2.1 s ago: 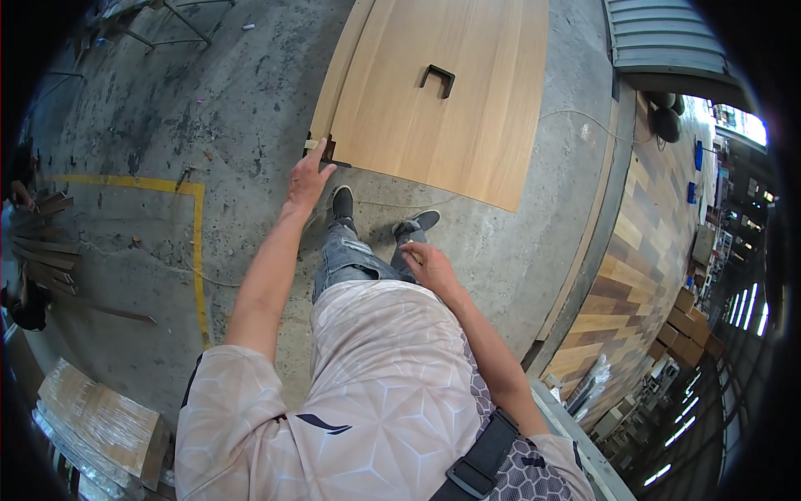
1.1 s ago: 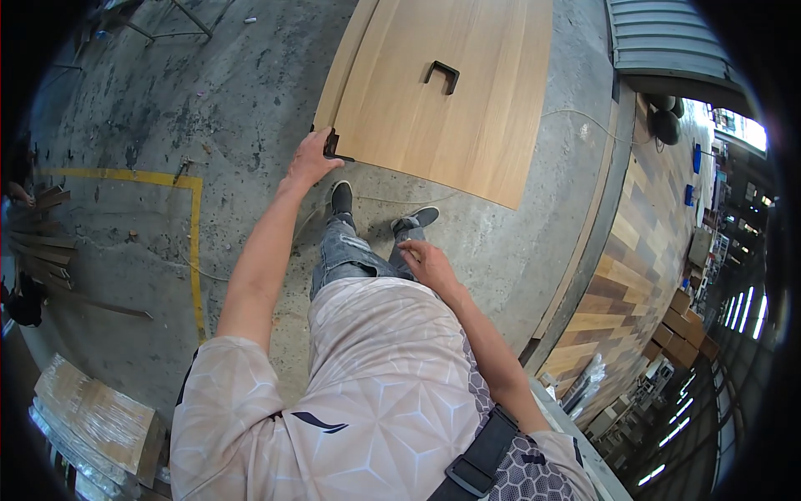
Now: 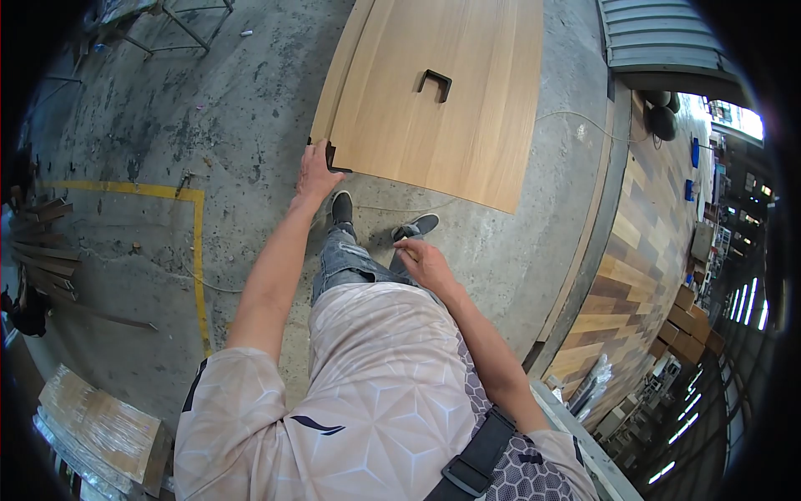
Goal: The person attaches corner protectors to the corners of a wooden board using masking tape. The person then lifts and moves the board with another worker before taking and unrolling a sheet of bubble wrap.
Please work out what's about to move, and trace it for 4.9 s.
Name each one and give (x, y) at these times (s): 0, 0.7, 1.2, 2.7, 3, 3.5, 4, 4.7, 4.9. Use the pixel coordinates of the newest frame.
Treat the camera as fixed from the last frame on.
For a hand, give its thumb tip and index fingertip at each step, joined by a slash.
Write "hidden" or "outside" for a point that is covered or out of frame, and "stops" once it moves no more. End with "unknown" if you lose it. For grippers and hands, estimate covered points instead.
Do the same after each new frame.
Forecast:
black L-shaped corner protector: (330, 164) (330, 159) (335, 160) (516, 249) (518, 248) (525, 245) (566, 255) (554, 239) (533, 219)
roll of masking tape: hidden hidden hidden (528, 255) (527, 258) hidden hidden (565, 236) (546, 220)
left hand: (341, 173)/(324, 139) (344, 170)/(324, 135) (352, 176)/(329, 136) (517, 253)/(504, 229) (513, 246)/(502, 235) (522, 234)/(521, 228) (557, 244)/(555, 235) (544, 237)/(538, 234) (526, 224)/(522, 221)

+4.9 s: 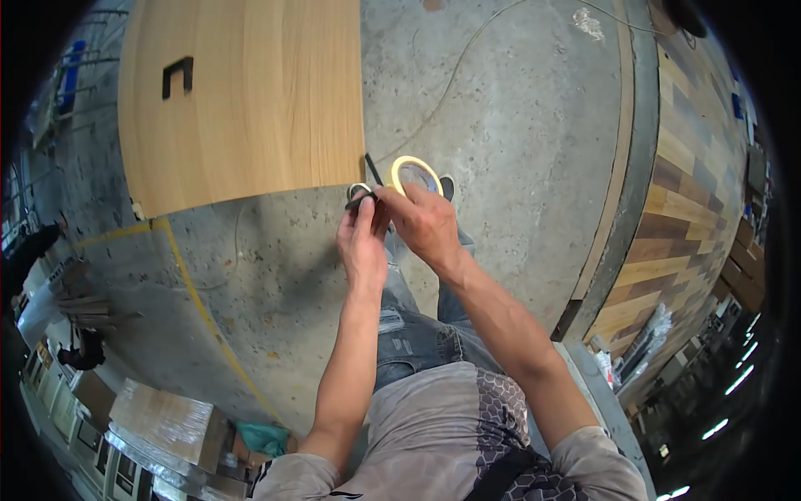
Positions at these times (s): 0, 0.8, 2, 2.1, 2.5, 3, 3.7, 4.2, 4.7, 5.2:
black L-shaped corner protector: (372, 190) (355, 180) (363, 180) stops
black L-shaped corner protector: (188, 63) (188, 63) (188, 63) (188, 63) (188, 63) (188, 63) (217, 59) (501, 229) (442, 206) (377, 163)
roll of masking tape: (416, 180) (378, 180) (446, 239) (460, 242) (508, 254) (528, 250) (495, 240) (516, 229) (455, 196) (391, 148)
left hand: (365, 203)/(368, 194) (346, 182)/(340, 180) (352, 180)/(350, 177) (367, 183)/(350, 177) (370, 171)/(362, 172) (372, 190)/(350, 191) (219, 68)/(206, 70) (484, 240)/(490, 228) (433, 220)/(423, 208) (366, 176)/(348, 163)
right hand: (391, 206)/(385, 191) (365, 190)/(369, 180) (438, 254)/(437, 241) (453, 258)/(452, 247) (503, 260)/(501, 253) (527, 261)/(523, 255) (496, 251)/(490, 245) (513, 246)/(507, 220) (450, 211)/(445, 195) (388, 173)/(382, 164)

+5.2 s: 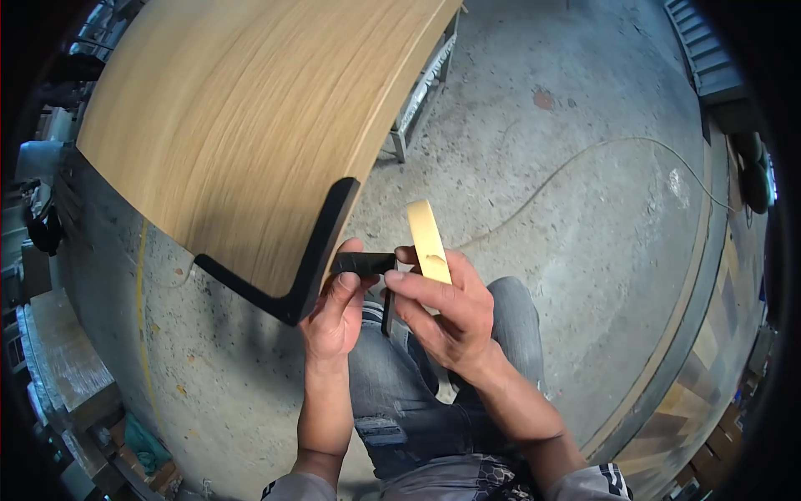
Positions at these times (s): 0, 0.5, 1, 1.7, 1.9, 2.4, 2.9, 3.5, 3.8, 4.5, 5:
black L-shaped corner protector: (295, 309) (295, 309) (295, 309) (295, 309) (274, 208) (249, 217) (245, 212) (253, 204) (266, 211) stops
black L-shaped corner protector: (382, 266) (365, 272) (316, 282) (323, 254) (328, 238) (346, 250) (410, 262) (298, 236) (320, 251) (323, 242) (317, 225)
roll of masking tape: (428, 247) (415, 228) (385, 257) (405, 248) (402, 244) (437, 226) (398, 276) (316, 306) (321, 330) (363, 294) (344, 279)
left hand: (345, 282)/(325, 235) (302, 238)/(344, 175) (285, 265)/(334, 187) (271, 278)/(237, 344) (283, 276)/(312, 290) (285, 277)/(309, 293) (318, 278)/(314, 296) (313, 276)/(316, 294) (306, 292)/(311, 302) (300, 303)/(307, 304) (268, 287)/(259, 275)
right hand: (395, 300)/(391, 275) (347, 304)/(378, 270) (304, 311)/(327, 317) (297, 304)/(417, 226) (306, 303)/(419, 214) (321, 308)/(444, 200) (447, 278)/(380, 216) (339, 226)/(275, 236) (347, 232)/(291, 256) (318, 319)/(315, 311) (307, 276)/(292, 287)

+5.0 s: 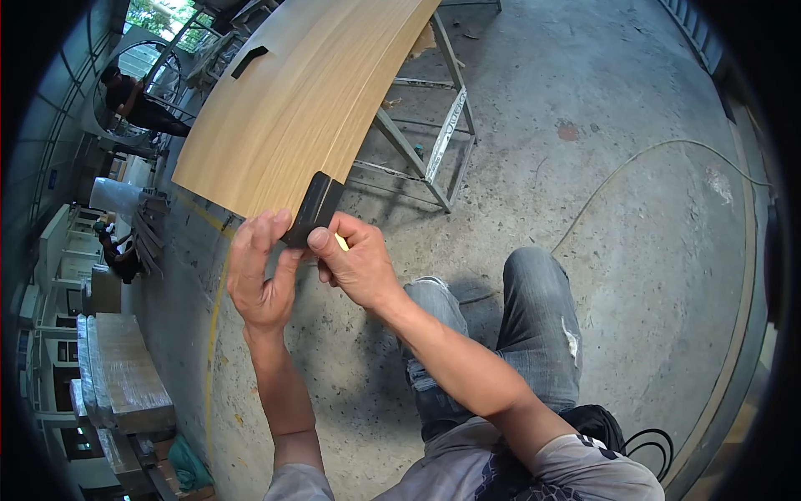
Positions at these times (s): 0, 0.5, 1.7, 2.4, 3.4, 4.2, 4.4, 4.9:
black L-shaped corner protector: (305, 215) (310, 213) (318, 205) (320, 207) (314, 207) (308, 203) stops
roll of masking tape: (339, 242) (356, 226) (377, 214) (379, 204) (411, 210) (394, 240) (413, 229) (401, 242)
left hand: (295, 246)/(286, 223) (303, 245)/(289, 213) (316, 232)/(301, 200) (339, 239)/(307, 200) (317, 219)/(295, 197) (315, 220)/(306, 204) (313, 225)/(322, 210) (335, 247)/(323, 212)
right hand: (311, 228)/(311, 250) (323, 229)/(328, 232) (337, 206)/(340, 206) (340, 198)/(345, 202) (383, 212)/(385, 176) (409, 281)/(392, 194) (435, 270)/(405, 189) (412, 268)/(401, 212)

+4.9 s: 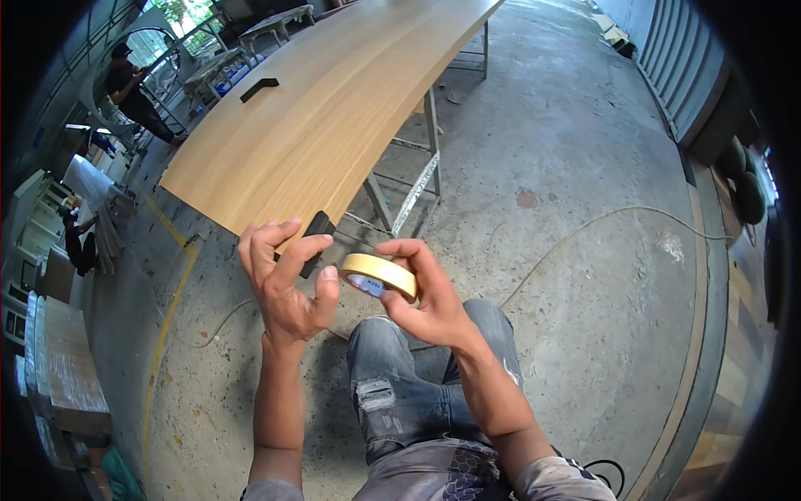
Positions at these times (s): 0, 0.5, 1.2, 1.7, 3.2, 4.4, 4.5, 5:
roll of masking tape: (379, 277) (365, 260) (377, 226) (354, 255) (353, 259) (366, 273) (366, 273) (369, 267)
left hand: (327, 273)/(322, 243) (336, 272)/(329, 246) (331, 246)/(325, 244) (332, 251)/(322, 248) (318, 245)/(314, 237) (295, 242)/(283, 236) (297, 244)/(276, 233) (292, 244)/(295, 225)
right hand: (386, 298)/(382, 253) (351, 278)/(367, 250) (350, 255)/(354, 253) (352, 265)/(352, 238) (359, 265)/(364, 259) (314, 232)/(325, 257) (310, 231)/(324, 258) (301, 223)/(327, 248)

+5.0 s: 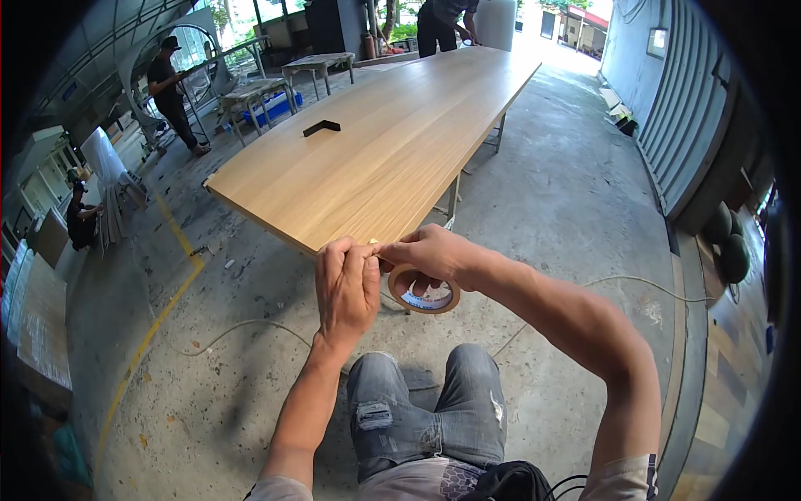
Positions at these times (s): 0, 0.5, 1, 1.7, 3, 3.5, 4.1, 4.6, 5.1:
black L-shaped corner protector: (381, 256) (374, 263) (369, 271) (372, 270) (364, 276) stops
roll of masking tape: (424, 287) (413, 289) (385, 298) (370, 300) (463, 429) (365, 346) (314, 290) (346, 287) (369, 298)
left hand: (375, 259)/(375, 247) (386, 260)/(376, 248) (383, 258)/(375, 248) (368, 265)/(374, 242) (424, 398)/(419, 349) (340, 312)/(341, 319) (326, 230)/(326, 225) (348, 242)/(355, 237) (343, 285)/(354, 258)
right hand: (383, 246)/(391, 270) (405, 267)/(400, 283) (389, 280)/(376, 282) (372, 258)/(363, 271) (440, 465)/(466, 405) (295, 383)/(409, 304) (312, 294)/(343, 296) (347, 287)/(353, 284) (350, 297)/(362, 290)

